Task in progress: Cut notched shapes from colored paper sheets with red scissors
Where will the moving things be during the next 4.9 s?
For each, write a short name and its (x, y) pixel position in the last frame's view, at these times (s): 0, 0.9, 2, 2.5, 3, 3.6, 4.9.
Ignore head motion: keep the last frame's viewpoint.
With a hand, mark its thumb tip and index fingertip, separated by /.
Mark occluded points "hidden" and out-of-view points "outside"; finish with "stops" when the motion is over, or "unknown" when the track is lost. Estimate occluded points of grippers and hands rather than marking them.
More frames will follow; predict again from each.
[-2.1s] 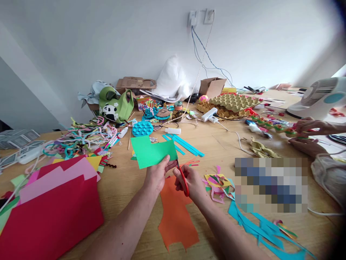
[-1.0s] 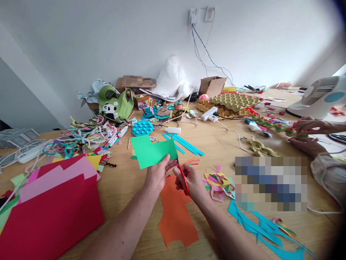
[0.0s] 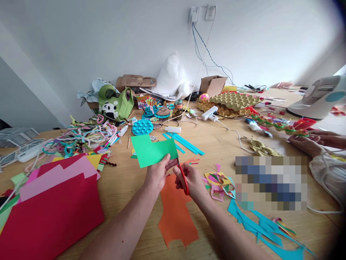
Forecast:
green paper sheet: (154, 151) (153, 151) (157, 153) (158, 152) (158, 152) (158, 151) (160, 153)
left hand: (172, 154)/(169, 150) (172, 154)/(170, 152) (175, 157)/(171, 155) (176, 158)/(172, 155) (176, 158)/(172, 156) (175, 158)/(174, 159) (178, 160)/(177, 164)

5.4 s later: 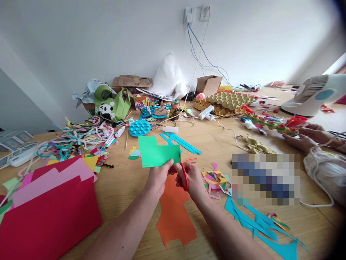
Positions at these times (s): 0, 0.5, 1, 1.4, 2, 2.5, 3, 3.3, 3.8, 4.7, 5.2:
green paper sheet: (158, 153) (158, 154) (159, 154) (160, 154) (161, 155) (161, 154) (162, 155) (161, 156) (145, 149) (142, 146) (143, 147)
red scissors: (184, 173) (184, 173) (185, 173) (186, 173) (186, 172) (187, 171) (187, 170) (188, 170) (199, 162) (193, 143) (193, 147)
left hand: (174, 160)/(174, 164) (175, 160)/(174, 164) (175, 161)/(175, 165) (176, 162)/(175, 165) (176, 163)/(175, 165) (177, 163)/(176, 166) (177, 164)/(176, 167) (177, 164)/(176, 167) (162, 155)/(162, 157) (161, 152)/(160, 154) (160, 152)/(159, 154)
right hand: (174, 164)/(180, 172) (174, 164)/(180, 172) (175, 164)/(180, 172) (176, 163)/(180, 172) (177, 162)/(180, 171) (177, 162)/(181, 171) (177, 160)/(182, 171) (179, 159)/(181, 171) (202, 148)/(196, 160) (193, 145)/(191, 142) (193, 146)/(191, 145)

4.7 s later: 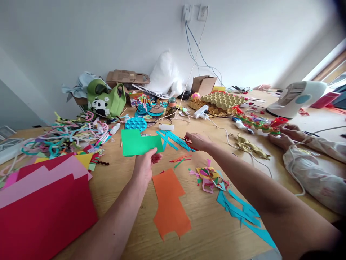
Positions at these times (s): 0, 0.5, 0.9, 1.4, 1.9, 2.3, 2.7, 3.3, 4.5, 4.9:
green paper sheet: (140, 144) (140, 144) (139, 144) (137, 143) (135, 142) (135, 141) (136, 142) (154, 147) (153, 150) (153, 150)
red scissors: (189, 141) (189, 145) (190, 141) (182, 162) (183, 172) (191, 180) (184, 174) (189, 165) (179, 175) (181, 175)
thin green paper strip: (179, 164) (179, 164) (179, 164) (179, 164) (179, 164) (179, 164) (179, 157) hidden (183, 155) (183, 155)
left hand: (158, 149)/(157, 152) (158, 149)/(157, 151) (157, 149)/(156, 151) (155, 147)/(154, 149) (153, 146)/(153, 148) (153, 146)/(152, 147) (154, 146)/(153, 148) (170, 155)/(170, 158) (167, 154)/(166, 153) (169, 153)/(167, 153)
right hand: (189, 143)/(186, 140) (188, 144)/(186, 143) (189, 142)/(187, 139) (180, 160)/(178, 155) (181, 169)/(176, 165) (192, 176)/(184, 174) (184, 171)/(178, 167) (178, 159)/(182, 161) (169, 169)/(175, 175) (170, 168)/(176, 175)

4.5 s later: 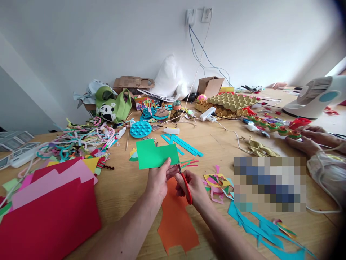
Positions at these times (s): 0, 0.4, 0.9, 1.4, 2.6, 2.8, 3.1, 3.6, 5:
left hand: (171, 159)/(170, 158) (173, 159)/(171, 158) (174, 160)/(172, 159) (175, 159)/(173, 159) (176, 160)/(174, 160) (176, 160)/(175, 160) (177, 161)/(174, 159) (178, 162)/(174, 159) (179, 163)/(176, 162)

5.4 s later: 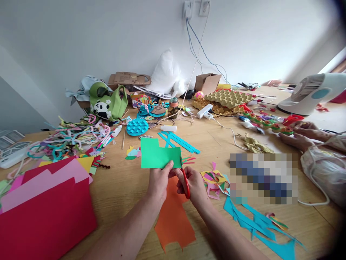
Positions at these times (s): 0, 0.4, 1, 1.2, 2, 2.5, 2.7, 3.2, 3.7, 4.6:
left hand: (175, 161)/(172, 160) (176, 162)/(172, 160) (177, 162)/(174, 161) (177, 163)/(175, 163) (177, 164)/(175, 164) (176, 165)/(174, 165) (177, 165)/(174, 166) stops

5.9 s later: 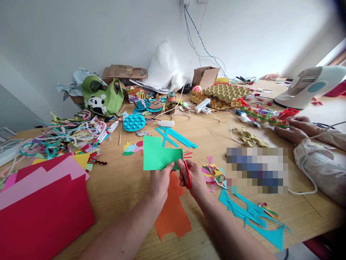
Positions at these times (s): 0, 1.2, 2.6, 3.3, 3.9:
green paper sheet: (161, 155) (154, 180) (160, 186) stops
left hand: (175, 161)/(172, 158) (151, 177)/(142, 199) (178, 151)/(177, 150) (174, 149)/(172, 150) (179, 154)/(177, 155)
right hand: (175, 161)/(181, 170) (174, 167)/(183, 170) (178, 162)/(184, 162) (180, 158)/(181, 164) (175, 162)/(178, 170)

